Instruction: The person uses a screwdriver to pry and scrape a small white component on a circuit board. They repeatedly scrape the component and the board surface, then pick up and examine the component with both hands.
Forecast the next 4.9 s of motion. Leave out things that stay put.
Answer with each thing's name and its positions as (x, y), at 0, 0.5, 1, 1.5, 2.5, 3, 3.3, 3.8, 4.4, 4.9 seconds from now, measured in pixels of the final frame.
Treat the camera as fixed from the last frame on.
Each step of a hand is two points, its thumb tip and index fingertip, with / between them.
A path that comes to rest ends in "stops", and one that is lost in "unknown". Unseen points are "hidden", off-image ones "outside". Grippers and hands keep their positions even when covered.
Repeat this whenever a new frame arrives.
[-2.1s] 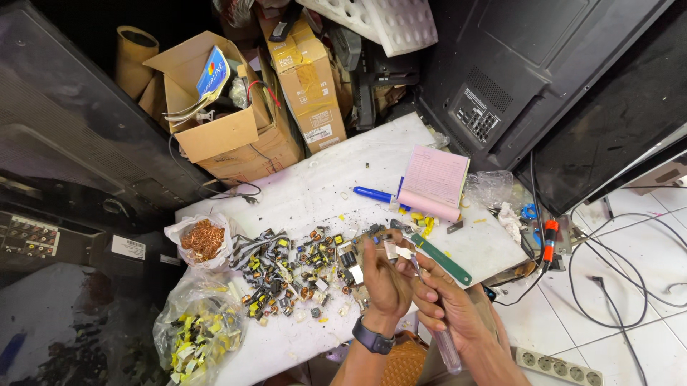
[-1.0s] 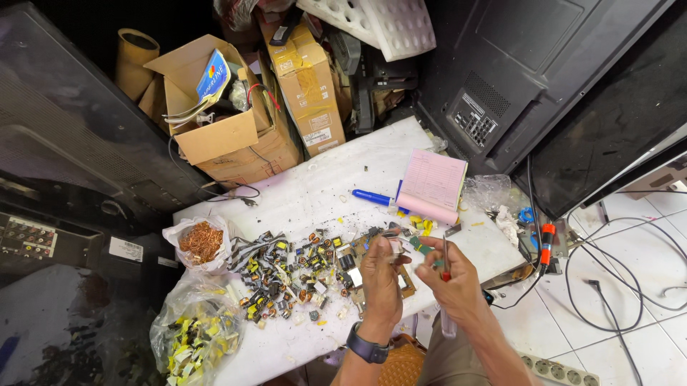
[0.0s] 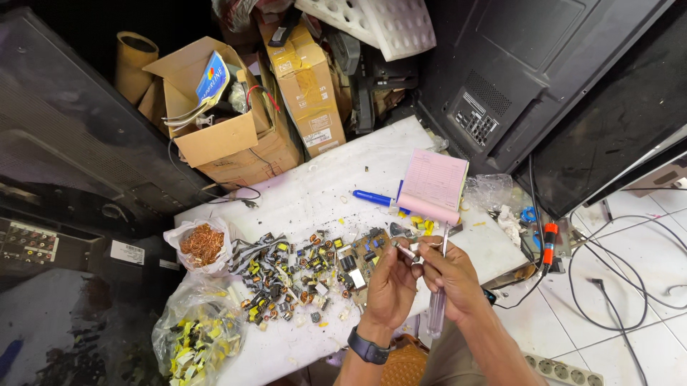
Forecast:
small white component: (407, 252) (404, 251) (392, 254) (383, 254) (385, 250) (393, 250) (390, 249) (398, 250) (385, 246) (388, 247)
clear-handled screwdriver: (438, 294) (442, 292) (427, 273) (405, 256) (403, 267) hidden hidden hidden hidden hidden
left hand: (393, 248)/(405, 245) (400, 252)/(400, 233) (386, 255)/(386, 239) (383, 262)/(374, 239) (382, 256)/(376, 234) (389, 256)/(384, 236) (387, 255)/(383, 236) (396, 257)/(392, 242) (381, 250)/(375, 237) (387, 251)/(380, 236)
right hand: (421, 248)/(424, 245) (434, 238)/(433, 236) (409, 233)/(408, 229) (396, 225)/(401, 208) (397, 249)/(398, 248) (401, 252)/(392, 232) (396, 252)/(393, 240) (408, 251)/(412, 254) (399, 254)/(396, 246) (404, 243)/(404, 243)

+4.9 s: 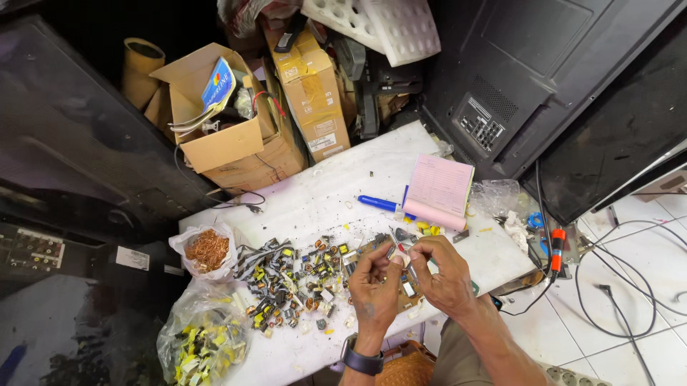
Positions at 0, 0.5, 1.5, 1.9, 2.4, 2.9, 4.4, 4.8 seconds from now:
small white component: (399, 255) (399, 247) (403, 248) (406, 250) (398, 251) (409, 250) (427, 254) (432, 257)
left hand: (398, 260)/(391, 245) (398, 252)/(391, 242) (403, 253)/(397, 244) (405, 257)/(400, 249) (392, 252)/(386, 247) (408, 254)/(399, 247) (424, 265)/(425, 253) (439, 272)/(432, 259)
right hand: (415, 252)/(415, 252) (412, 252)/(408, 240) (413, 256)/(413, 250) (418, 256)/(419, 255) (407, 265)/(407, 265) (422, 258)/(423, 253) (429, 257)/(426, 259) (434, 260)/(432, 265)

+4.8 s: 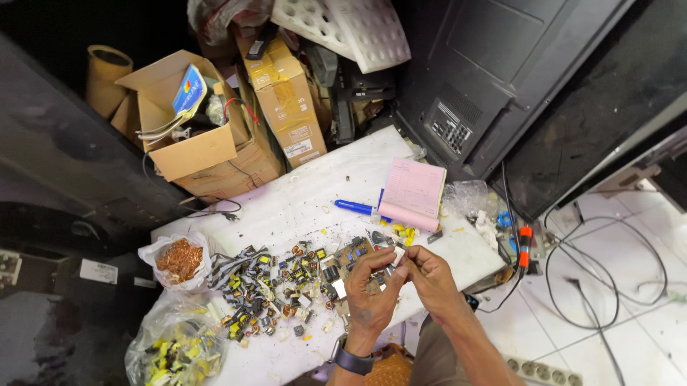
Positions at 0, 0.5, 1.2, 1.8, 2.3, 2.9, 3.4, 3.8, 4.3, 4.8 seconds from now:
small white component: (397, 255) (399, 254) (399, 250) (417, 256) (423, 252) (412, 243) (409, 248) (410, 251) (412, 255) (410, 267)
left hand: (402, 269)/(395, 257) (397, 264)/(396, 248) (398, 260)/(393, 249) (411, 267)/(410, 255) (417, 262)/(417, 251) (408, 257)/(403, 242) (400, 254)/(395, 230) (409, 259)/(396, 231) (412, 262)/(401, 237) (407, 276)/(400, 256)
right hand: (400, 259)/(399, 264) (409, 256)/(405, 253) (410, 250)/(411, 249) (427, 257)/(430, 257) (433, 254)/(437, 257) (420, 248)/(427, 249) (426, 249)/(423, 244) (427, 249)/(425, 246) (418, 258)/(425, 249) (421, 265)/(421, 267)

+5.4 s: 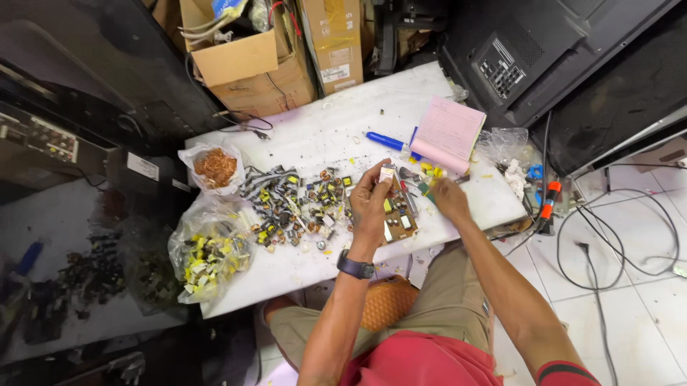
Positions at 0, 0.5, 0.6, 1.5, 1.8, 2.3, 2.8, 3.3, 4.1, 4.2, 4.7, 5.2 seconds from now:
small white component: (386, 174) (388, 181) (386, 182) (391, 173) (389, 171) (393, 172) (393, 176) (396, 175) (401, 176) (400, 177) (401, 185) (403, 183)
small metal blade: hidden hidden hidden (467, 186) (414, 184) (404, 178) (408, 183) (410, 182) (417, 180) stops
left hand: (388, 181)/(387, 162) (388, 184)/(389, 173) (388, 189)/(385, 174) (393, 182)/(389, 165) (389, 179)/(387, 164) (390, 178)/(387, 162) (389, 184)/(389, 164) (390, 185)/(391, 164) (398, 185)/(393, 160) (397, 188)/(394, 163) (395, 194)/(399, 171) (399, 195)/(399, 172)
right hand: (431, 186)/(435, 188) (445, 194)/(456, 182) (449, 188)/(458, 181) (460, 186)/(460, 181) (429, 183)/(412, 169) (406, 182)/(401, 155) (403, 186)/(396, 160) (403, 183)/(400, 159) (411, 178)/(403, 153) (410, 181)/(402, 155) (413, 187)/(402, 169) (415, 185)/(406, 170)

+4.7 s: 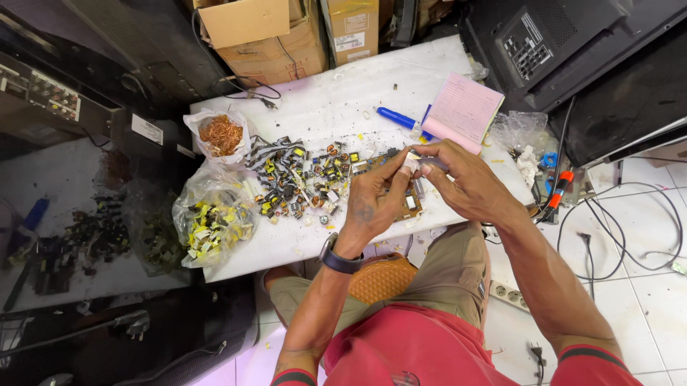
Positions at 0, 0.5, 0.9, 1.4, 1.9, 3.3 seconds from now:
small white component: (411, 162) (414, 160) (404, 161) (397, 162) (400, 162) (390, 155)
left hand: (404, 171)/(410, 147) (408, 172)/(410, 149) (396, 170)/(403, 151) (393, 167)/(402, 154) (397, 170)/(407, 157) (380, 163)/(381, 151)
right hand: (423, 165)/(413, 145) (425, 163)/(417, 147) (413, 164)/(402, 150) (413, 165)/(404, 157) (406, 151)/(398, 146) (392, 161)/(397, 163)

